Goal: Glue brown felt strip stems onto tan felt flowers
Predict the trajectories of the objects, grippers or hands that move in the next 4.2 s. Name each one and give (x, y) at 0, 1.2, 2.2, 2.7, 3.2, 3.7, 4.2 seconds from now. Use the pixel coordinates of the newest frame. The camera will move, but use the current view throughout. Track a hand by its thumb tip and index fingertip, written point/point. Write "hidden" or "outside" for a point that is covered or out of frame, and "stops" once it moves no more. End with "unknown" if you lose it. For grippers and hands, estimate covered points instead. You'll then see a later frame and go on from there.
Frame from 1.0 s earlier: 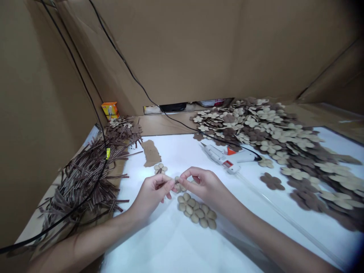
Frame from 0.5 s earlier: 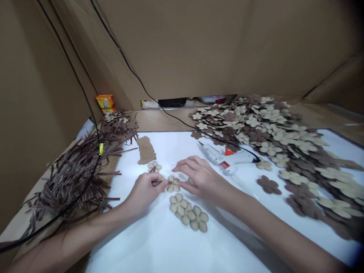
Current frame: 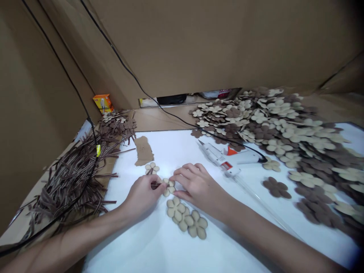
folded brown felt strip: (156, 184) (159, 186) (156, 189) (157, 191) (159, 192) (160, 195) (160, 196)
left hand: (166, 183)/(162, 193) (165, 186)/(160, 195) (161, 188)/(154, 200) (161, 191)/(154, 201) (161, 193)/(154, 203) (162, 194)/(157, 207) (162, 196)/(156, 208)
right hand: (174, 191)/(171, 181) (180, 194)/(170, 189) (183, 192)/(167, 186) (180, 195)/(167, 187) (180, 195)/(167, 187) (186, 190)/(168, 187) (180, 195)/(166, 189)

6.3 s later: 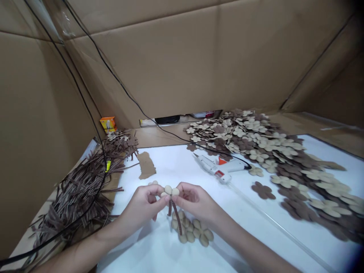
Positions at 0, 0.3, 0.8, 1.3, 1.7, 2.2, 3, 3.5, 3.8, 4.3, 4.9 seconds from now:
small tan felt flower: (170, 194) (170, 197) (171, 196) (172, 198) (173, 202) (169, 196) stops
folded brown felt strip: (174, 210) (173, 214) (172, 214) (174, 216) (176, 219) (174, 213) (172, 206) (171, 204) (170, 204) (172, 215) (175, 212)
left hand: (172, 196)/(169, 203) (171, 198)/(168, 206) (173, 199)/(170, 204) (174, 204)/(170, 204) (176, 208)/(172, 204) (172, 195)/(169, 201) (170, 193)/(168, 201) (168, 188)/(164, 201) (169, 189)/(163, 201) (168, 195)/(164, 206) (166, 191)/(161, 206)
right hand: (171, 196)/(177, 202) (172, 198)/(175, 204) (172, 196)/(174, 204) (171, 200)/(175, 208) (178, 206)/(178, 210) (170, 204)/(179, 214) (167, 212)/(175, 219) (171, 212)/(182, 218) (166, 213)/(177, 219) (166, 201)/(179, 216) (170, 200)/(178, 214)

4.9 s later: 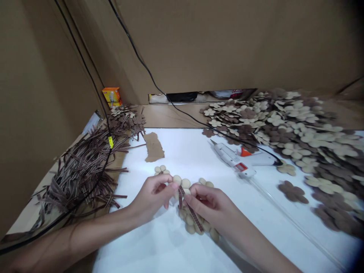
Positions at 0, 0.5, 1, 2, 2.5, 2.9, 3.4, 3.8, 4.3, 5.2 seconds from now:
small tan felt flower: (181, 186) (179, 187) (180, 186) (180, 184) (178, 186) (177, 187) (177, 188) (181, 184) (188, 181) (191, 184)
folded brown felt strip: (188, 206) (183, 198) (186, 198) (185, 194) (189, 201) (189, 201) (182, 206) (185, 197) (192, 192) (197, 194)
left hand: (179, 182)/(172, 197) (180, 184)/(175, 196) (178, 183)/(176, 195) (177, 178)/(173, 193) (184, 185)/(175, 195) (184, 185)/(175, 194) (180, 187)/(172, 196) (181, 182)/(178, 190) (165, 169)/(156, 178) (172, 170)/(177, 177)
right hand: (184, 192)/(191, 208) (174, 200)/(182, 210) (179, 198)/(190, 208) (179, 198)/(190, 212) (179, 202)/(191, 215) (179, 200)/(192, 215) (182, 194)/(191, 215) (185, 188)/(194, 208) (195, 185)/(200, 205) (197, 186)/(206, 207)

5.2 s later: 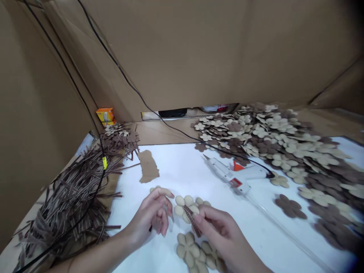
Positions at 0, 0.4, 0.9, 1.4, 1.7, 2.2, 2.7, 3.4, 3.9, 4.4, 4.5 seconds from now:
small tan felt flower: (186, 208) (182, 220) (177, 239) (168, 238) (167, 228) (107, 147) (107, 132) (101, 133) (104, 132) (110, 128) (106, 136)
folded brown felt strip: (192, 220) (191, 232) (191, 254) (182, 245) (184, 225) (121, 151) (119, 132) hidden hidden hidden hidden
left hand: (165, 193)/(171, 201) (179, 246)/(184, 207) (167, 241)/(176, 241) (165, 244)/(170, 239) (162, 229)/(169, 226) (106, 152)/(114, 149) (98, 135)/(103, 133) (93, 138)/(98, 137) (99, 141)/(106, 140) (107, 133)/(112, 130) (105, 139)/(111, 132)
right hand: (192, 211)/(203, 235) (187, 218)/(197, 241) (183, 235)/(190, 262) (182, 230)/(188, 259) (196, 205)/(193, 226) (300, 186)/(292, 179) (300, 193)/(304, 195) (165, 212)/(161, 217) (100, 195)/(107, 190) (102, 196)/(105, 194) (106, 189)/(106, 191)

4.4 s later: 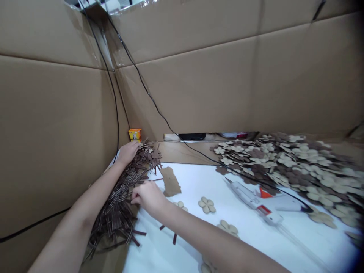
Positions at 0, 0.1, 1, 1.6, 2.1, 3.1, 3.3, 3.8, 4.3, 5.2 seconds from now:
folded brown felt strip: hidden (135, 201) (186, 193) (189, 204) (185, 201) (187, 202) (190, 210) (204, 214) (192, 210) (184, 209)
left hand: (138, 149)/(141, 147) (135, 153)/(140, 148) (185, 192)/(186, 196) (194, 195)/(194, 193) (189, 194)/(192, 193) (192, 197)/(192, 202) (195, 203)/(194, 207) (196, 208)/(195, 217) (196, 215)/(198, 222) (184, 198)/(189, 202)
right hand: (131, 202)/(134, 201) (137, 195)/(136, 197) (188, 193)/(188, 200) (190, 184)/(189, 191) (187, 184)/(190, 190) (186, 194)/(190, 199) (188, 199)/(193, 206) (195, 208)/(202, 210) (198, 211)/(195, 215) (197, 217)/(196, 216)

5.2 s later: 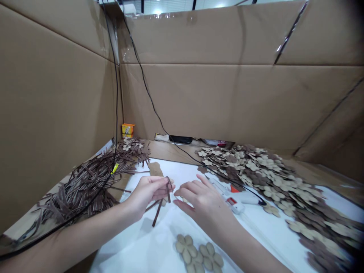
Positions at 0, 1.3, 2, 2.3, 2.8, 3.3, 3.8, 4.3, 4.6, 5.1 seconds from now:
folded brown felt strip: (168, 189) (177, 206) (178, 208) (176, 207) (177, 209) (178, 206) (178, 203) (175, 203) stops
left hand: (170, 178)/(174, 184) (187, 204)/(187, 210) (183, 201)/(180, 206) (182, 199)/(181, 208) (185, 202)/(183, 210) (183, 201)/(182, 208) (181, 195)/(183, 197) (178, 193)/(179, 198) (181, 195)/(180, 201) (180, 193)/(181, 202)
right hand: (178, 198)/(178, 197) (175, 188)/(178, 194) (176, 190)/(178, 195) (176, 188)/(175, 195) (178, 189)/(179, 196) (178, 187)/(179, 193) (179, 185)/(180, 192) stops

